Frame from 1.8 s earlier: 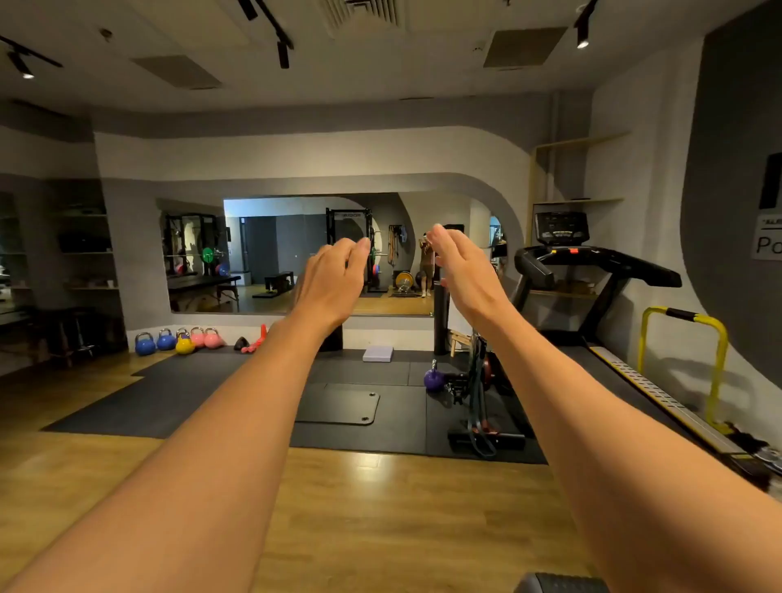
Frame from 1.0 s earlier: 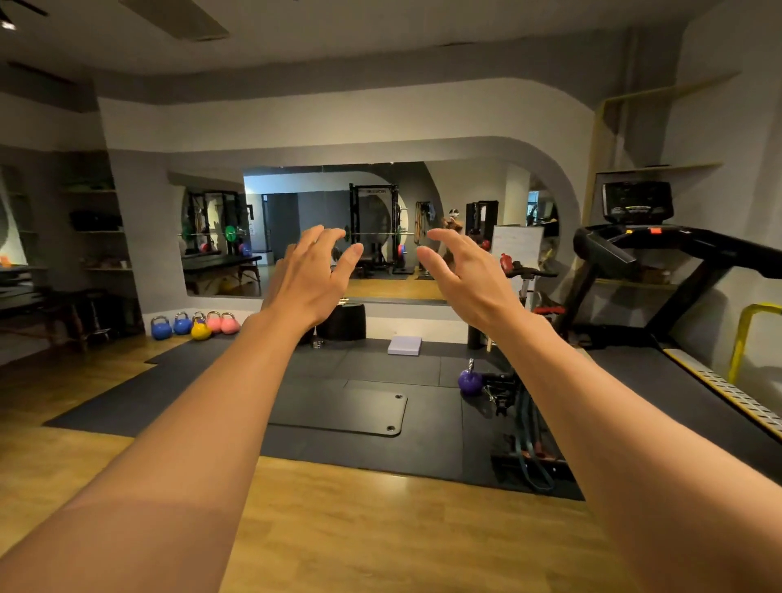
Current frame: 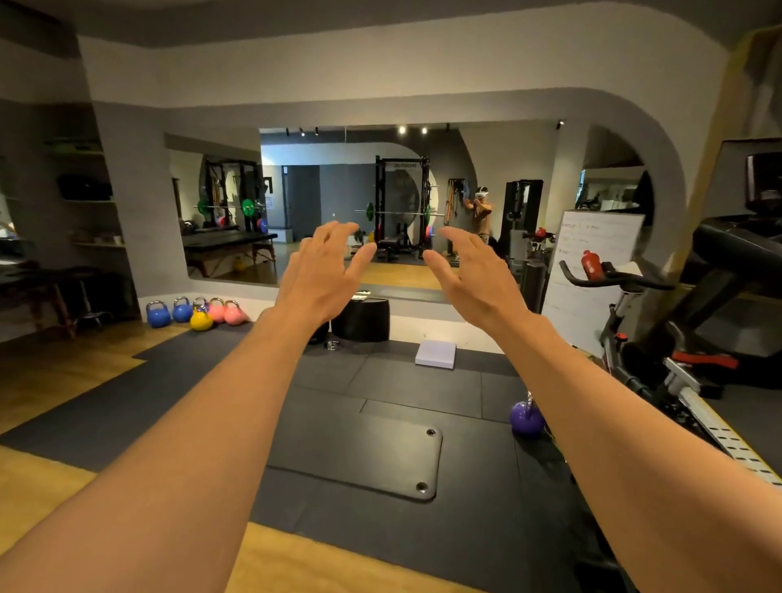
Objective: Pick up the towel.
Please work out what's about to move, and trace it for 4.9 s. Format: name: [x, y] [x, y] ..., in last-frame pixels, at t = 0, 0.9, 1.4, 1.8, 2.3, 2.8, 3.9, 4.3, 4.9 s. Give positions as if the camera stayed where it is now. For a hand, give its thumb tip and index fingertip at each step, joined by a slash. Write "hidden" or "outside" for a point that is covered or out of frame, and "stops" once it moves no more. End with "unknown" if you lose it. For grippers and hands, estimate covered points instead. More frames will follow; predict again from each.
small white towel: [359, 297] [359, 297] [359, 297] [359, 297] [359, 297] [359, 297] [359, 297] [359, 297] [364, 271]
left hand: [370, 244]/[355, 222] [338, 219]/[331, 211] [339, 221]/[334, 214] [332, 224]/[327, 219] [338, 227]/[335, 224] [344, 235]/[342, 234] [354, 291]/[352, 292] [357, 296]/[355, 299] [360, 270]/[360, 271]
right hand: [429, 249]/[441, 224] [364, 223]/[370, 212] [355, 223]/[361, 215] [342, 225]/[347, 219] [345, 227]/[349, 223] [350, 233]/[353, 232] [362, 290]/[363, 292] [362, 297]/[364, 298] [368, 269]/[368, 270]

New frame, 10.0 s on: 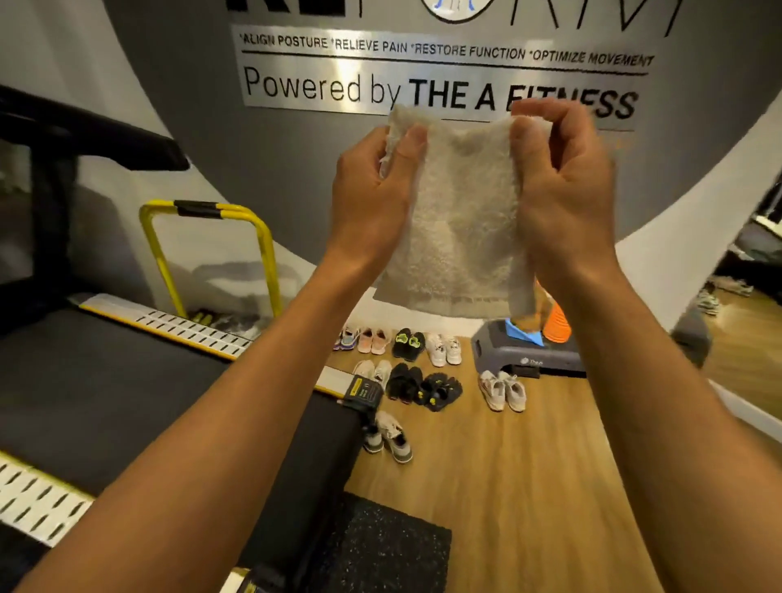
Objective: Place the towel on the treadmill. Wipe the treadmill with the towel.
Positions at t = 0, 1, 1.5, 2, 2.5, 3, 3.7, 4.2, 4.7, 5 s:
small white towel: [458, 214] [213, 142] [102, 152] [17, 110] outside outside outside outside outside outside
left hand: [416, 122]/[415, 166] [163, 94]/[172, 119] [52, 115]/[65, 134] outside outside outside outside outside outside outside
right hand: [526, 115]/[515, 108] [235, 99]/[228, 97] [108, 116]/[106, 120] [23, 84]/[15, 86] outside outside outside outside outside outside

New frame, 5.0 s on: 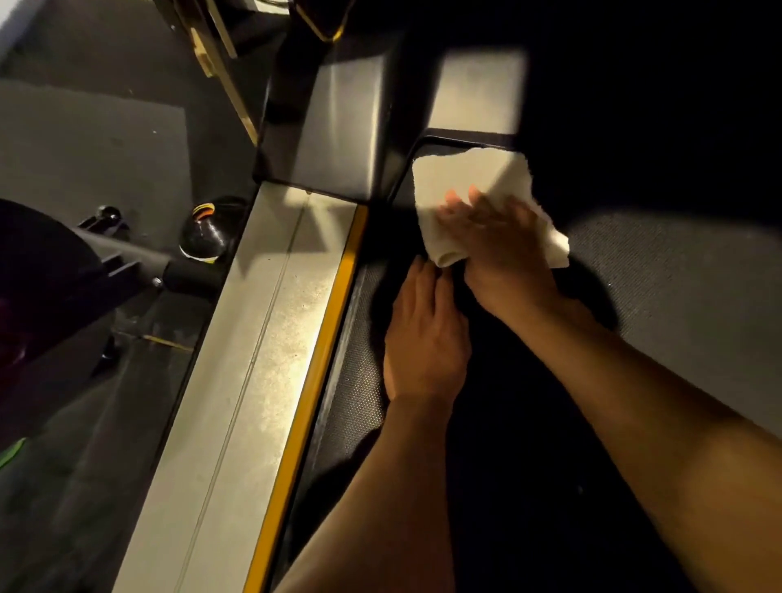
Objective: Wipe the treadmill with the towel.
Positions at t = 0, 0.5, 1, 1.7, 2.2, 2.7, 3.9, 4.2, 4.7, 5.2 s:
small white towel: [481, 205] [473, 198] [491, 199] [546, 213] [632, 197] [627, 231] [736, 256] outside outside outside
left hand: [452, 305]/[440, 265] [454, 306]/[438, 267] [453, 313]/[444, 268] [454, 312]/[458, 265] [452, 311]/[464, 263] [458, 308]/[464, 256] [647, 346]/[623, 293] [650, 346]/[630, 293] [652, 346]/[632, 294] [660, 347]/[636, 292]
right hand: [460, 247]/[435, 200] [470, 228]/[452, 196] [482, 220]/[476, 203] [547, 247]/[536, 213] [645, 215]/[633, 192] [651, 256]/[625, 238] [743, 281]/[723, 264] [749, 285]/[763, 303] outside outside

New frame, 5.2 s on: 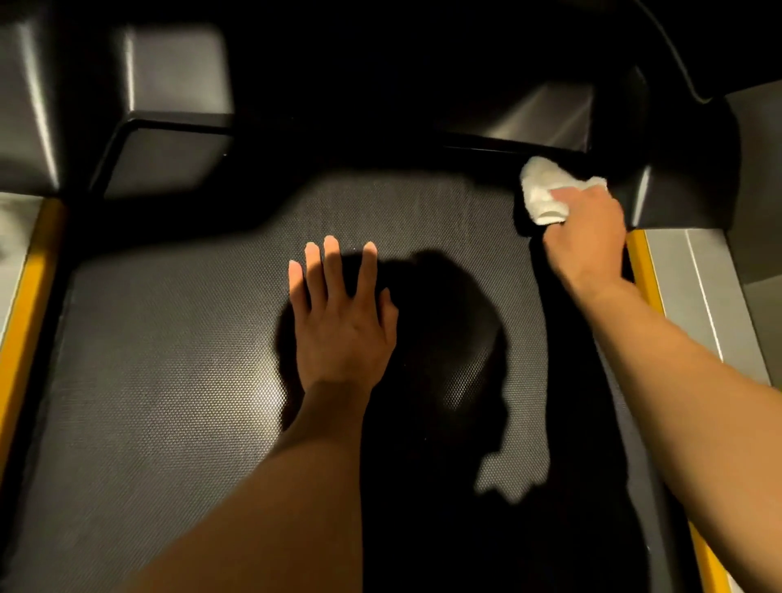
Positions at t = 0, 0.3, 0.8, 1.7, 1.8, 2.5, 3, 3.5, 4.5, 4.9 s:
small white towel: [553, 192] [517, 205] [440, 242] [284, 250] [260, 234] [159, 258] [178, 269] [318, 285] [426, 274] [471, 277]
left hand: [384, 289]/[362, 246] [384, 291]/[362, 248] [373, 288]/[345, 251] [237, 318]/[213, 271] [234, 317]/[213, 262] [121, 289]/[128, 288] [198, 313]/[166, 256] [313, 312]/[307, 265] [430, 308]/[416, 265] [478, 312]/[465, 267]
right hand: [559, 214]/[558, 193] [537, 223]/[524, 204] [437, 271]/[429, 256] [278, 261]/[290, 249] [265, 250]/[259, 248] [187, 316]/[138, 284] [205, 309]/[175, 264] [325, 344]/[307, 301] [458, 326]/[446, 304] [497, 330]/[477, 309]

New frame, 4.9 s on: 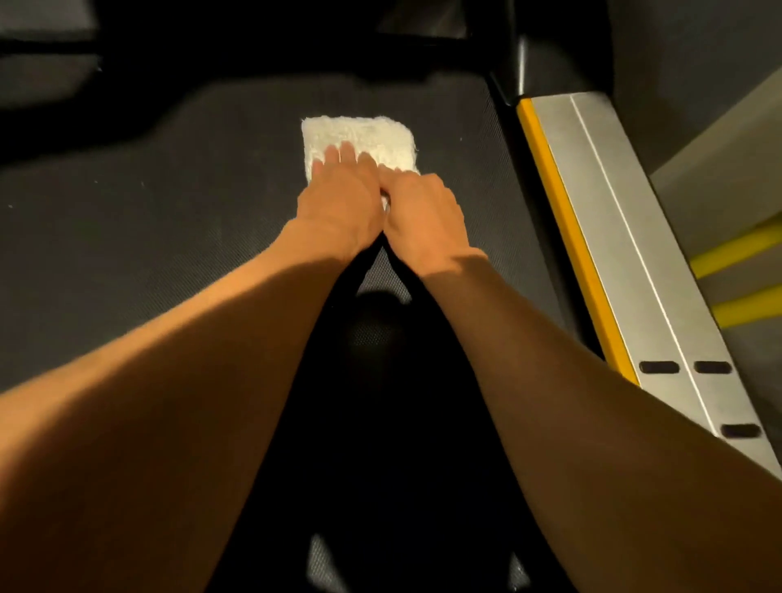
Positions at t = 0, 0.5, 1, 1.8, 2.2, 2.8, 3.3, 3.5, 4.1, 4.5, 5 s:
small white towel: [359, 152] [418, 178] [463, 180] [348, 234] [260, 258] [124, 276] [32, 318] outside outside outside [42, 347]
left hand: [375, 189]/[359, 152] [422, 217]/[413, 175] [462, 216]/[466, 172] [350, 268]/[351, 235] [257, 305]/[261, 246] [125, 350]/[138, 281] [35, 385]/[35, 309] [17, 359]/[8, 295] [6, 423]/outside [29, 423]/outside [88, 398]/[65, 334]
right hand: [393, 198]/[375, 187] [435, 221]/[420, 198] [501, 231]/[462, 196] [381, 290]/[353, 244] [314, 318]/[259, 263] [154, 341]/[140, 317] [79, 382]/[39, 338] [51, 352]/[18, 320] [35, 414]/outside [58, 420]/[32, 400] [101, 406]/[82, 383]

